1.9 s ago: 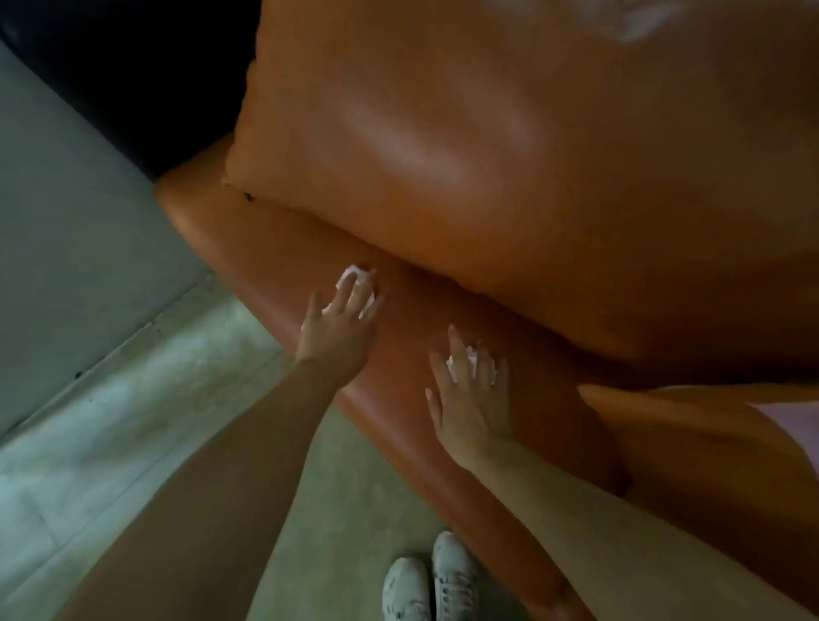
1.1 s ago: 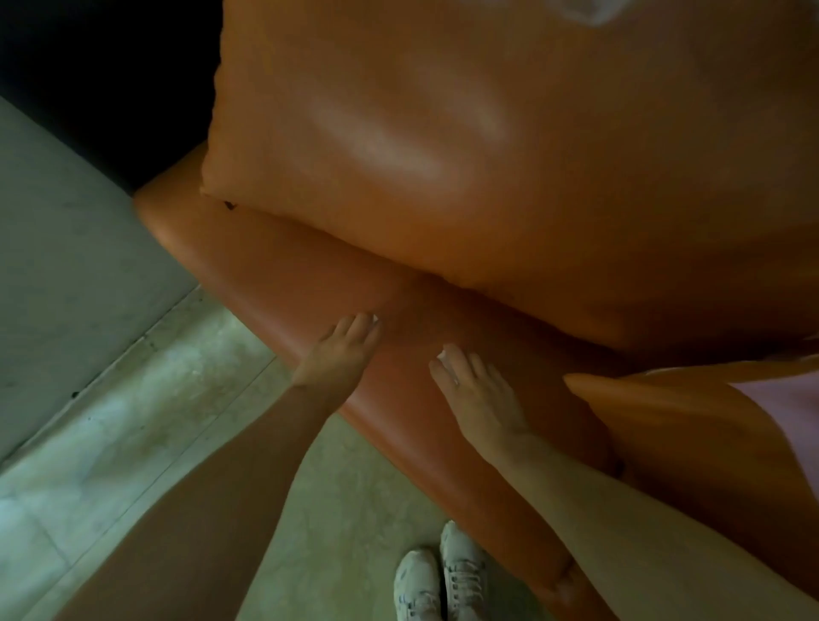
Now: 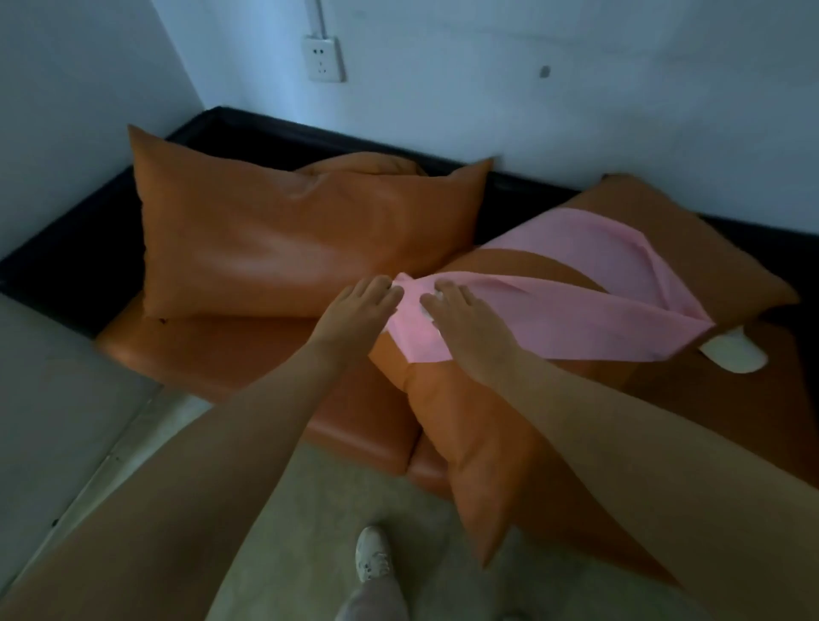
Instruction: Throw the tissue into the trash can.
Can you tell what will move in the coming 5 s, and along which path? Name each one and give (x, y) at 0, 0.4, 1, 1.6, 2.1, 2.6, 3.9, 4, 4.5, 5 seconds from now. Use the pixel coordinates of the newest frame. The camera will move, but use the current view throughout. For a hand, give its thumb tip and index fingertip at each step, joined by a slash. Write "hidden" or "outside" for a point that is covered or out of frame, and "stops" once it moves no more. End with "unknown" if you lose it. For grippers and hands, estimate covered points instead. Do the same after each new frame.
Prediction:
crumpled white tissue: (423, 352) (609, 378) outside outside outside outside hidden hidden hidden hidden
crumpled white tissue: (430, 307) (659, 356) outside outside outside outside hidden hidden hidden hidden
left hand: (368, 330)/(391, 297) (603, 370)/(625, 345) outside outside outside outside outside outside outside outside
right hand: (442, 341)/(431, 311) (666, 389)/(655, 344) outside outside outside outside outside outside outside outside

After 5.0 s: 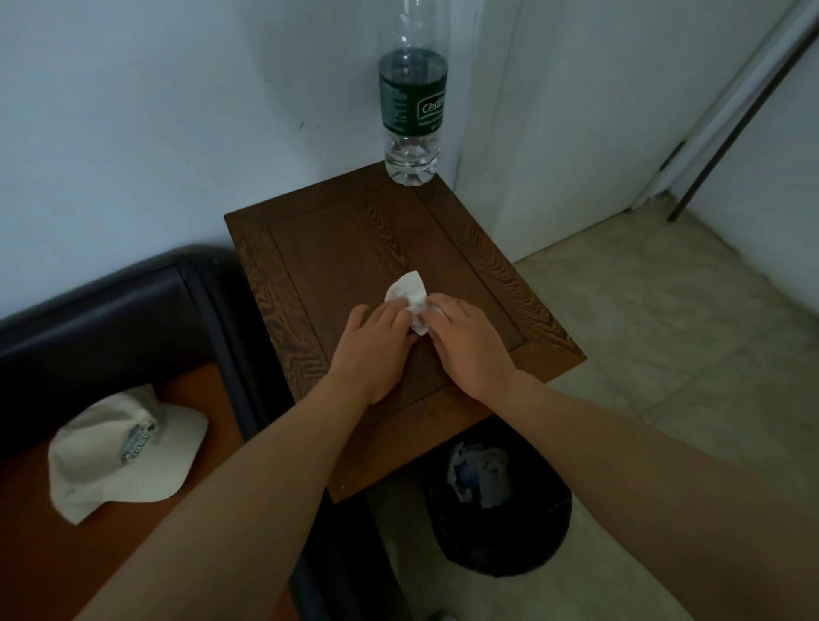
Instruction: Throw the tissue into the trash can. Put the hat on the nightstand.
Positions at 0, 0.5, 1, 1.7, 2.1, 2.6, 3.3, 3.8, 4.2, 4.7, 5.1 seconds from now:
crumpled white tissue: (409, 300) (462, 383) (514, 479) hidden hidden hidden hidden hidden hidden hidden hidden
cream baseball cap: (125, 451) (125, 451) (125, 451) (125, 451) (125, 451) (125, 451) (125, 451) (125, 451) (125, 451) (128, 447) (148, 461)
left hand: (414, 326)/(413, 306) (445, 417)/(453, 403) (487, 509)/(493, 502) (488, 503)/(493, 459) (477, 525)/(478, 472) outside/(344, 582) outside (56, 600)/(47, 558) (95, 529)/(83, 496) (105, 495)/(103, 456) (108, 524)/(124, 484)
right hand: (434, 334)/(423, 317) (488, 407)/(478, 397) (542, 512)/(532, 497) (522, 544)/(516, 499) (504, 534)/(498, 491) outside/(386, 576) outside (146, 566)/(134, 535) (166, 507)/(151, 479) (149, 470)/(126, 444) (172, 495)/(163, 478)

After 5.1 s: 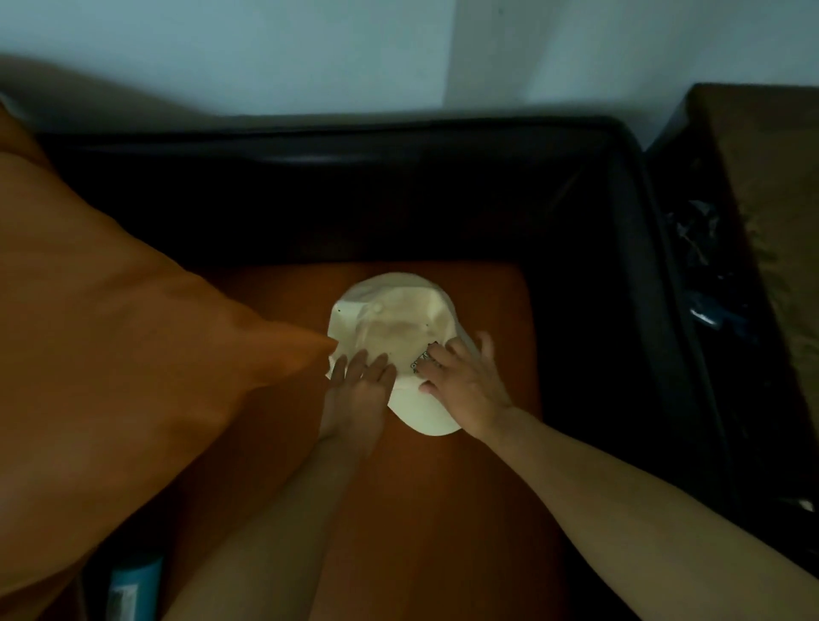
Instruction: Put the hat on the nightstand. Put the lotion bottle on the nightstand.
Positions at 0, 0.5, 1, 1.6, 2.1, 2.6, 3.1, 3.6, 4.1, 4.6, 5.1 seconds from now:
cream baseball cap: (403, 346) (426, 415) (496, 393) outside outside outside outside outside outside outside outside
left hand: (367, 397)/(388, 362) (361, 483)/(404, 436) (403, 500)/(465, 451) outside outside outside outside outside outside outside outside
right hand: (428, 398)/(426, 375) (448, 465)/(444, 439) (537, 488)/(533, 456) outside outside outside outside outside outside outside outside

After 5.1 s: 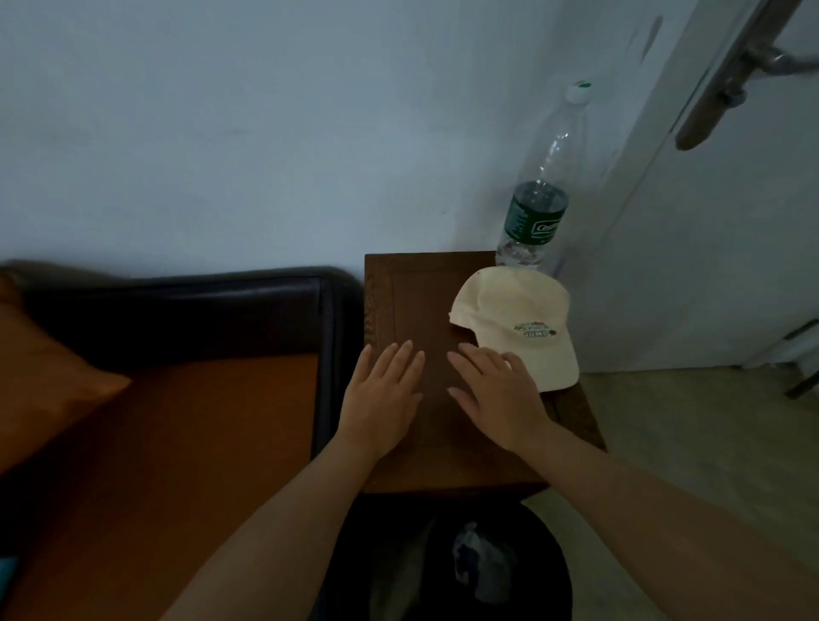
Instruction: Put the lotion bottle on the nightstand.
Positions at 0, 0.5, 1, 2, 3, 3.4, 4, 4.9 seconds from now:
blue lotion bottle: (6, 574) (6, 574) (6, 574) (6, 574) outside outside (207, 494) (471, 294)
left hand: (423, 386)/(422, 342) (329, 496)/(318, 441) (79, 608)/(63, 548) outside outside outside (141, 558)/(147, 502) (465, 292)/(462, 245)
right hand: (451, 387)/(451, 353) (360, 484)/(355, 444) (157, 573)/(154, 528) outside outside outside (183, 535)/(164, 489) (492, 295)/(495, 239)

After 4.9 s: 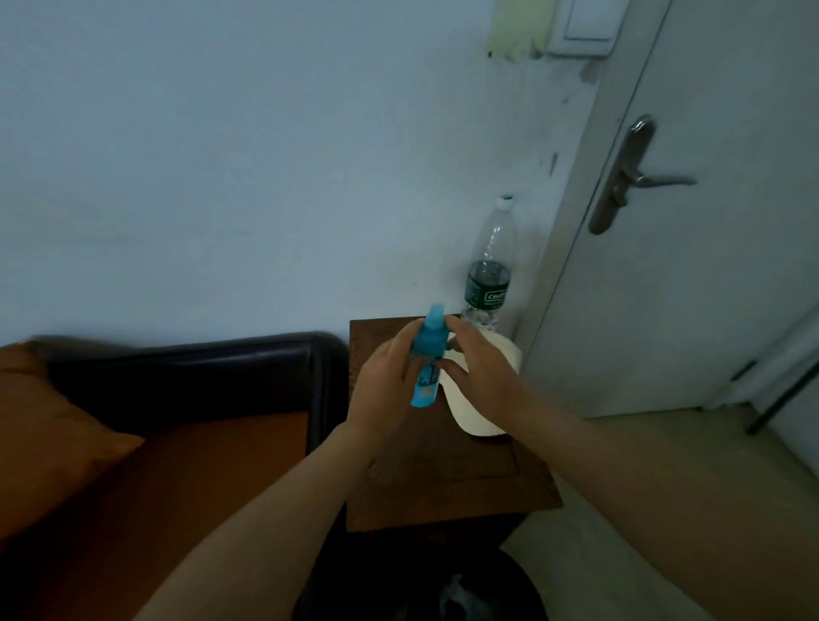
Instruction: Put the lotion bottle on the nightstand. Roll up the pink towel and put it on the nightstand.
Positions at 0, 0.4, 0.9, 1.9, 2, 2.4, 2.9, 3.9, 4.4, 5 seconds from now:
blue lotion bottle: (429, 357) (434, 307) (448, 300) (455, 294) (455, 293) (454, 292) (454, 292) (454, 292) (454, 292) hidden
left hand: (419, 357)/(416, 322) (428, 299)/(424, 278) (443, 289)/(439, 271) (454, 283)/(450, 266) (454, 281)/(449, 265) (442, 305)/(447, 269) (414, 337)/(419, 297) (245, 503)/(233, 438) outside outside
right hand: (439, 359)/(439, 318) (439, 292)/(441, 273) (447, 282)/(453, 269) (456, 299)/(458, 264) (456, 301)/(456, 267) (456, 308)/(454, 275) (445, 323)/(440, 292) (295, 474)/(285, 428) outside outside

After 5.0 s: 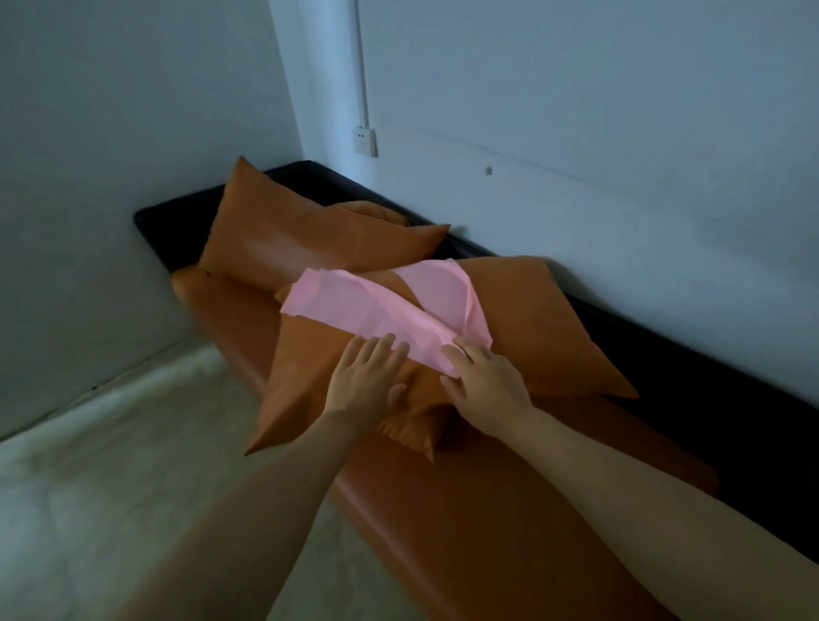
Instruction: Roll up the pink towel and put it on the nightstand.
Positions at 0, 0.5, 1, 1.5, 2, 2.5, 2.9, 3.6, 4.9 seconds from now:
pink towel: (397, 311) (397, 311) (397, 311) (404, 322) (407, 321) (405, 319) (410, 330) (399, 337) (319, 323)
left hand: (412, 376)/(410, 333) (349, 318)/(348, 288) (299, 321)/(306, 292) (286, 330)/(300, 307) (278, 338)/(296, 320) (323, 318)/(323, 313) (295, 333)/(296, 308) (266, 348)/(290, 336) (277, 220)/(280, 224)
right hand: (442, 370)/(442, 345) (376, 309)/(375, 293) (327, 312)/(335, 292) (319, 320)/(320, 313) (343, 343)/(348, 319) (339, 327)/(345, 311) (371, 343)/(376, 331) (295, 363)/(310, 326) (277, 218)/(293, 236)

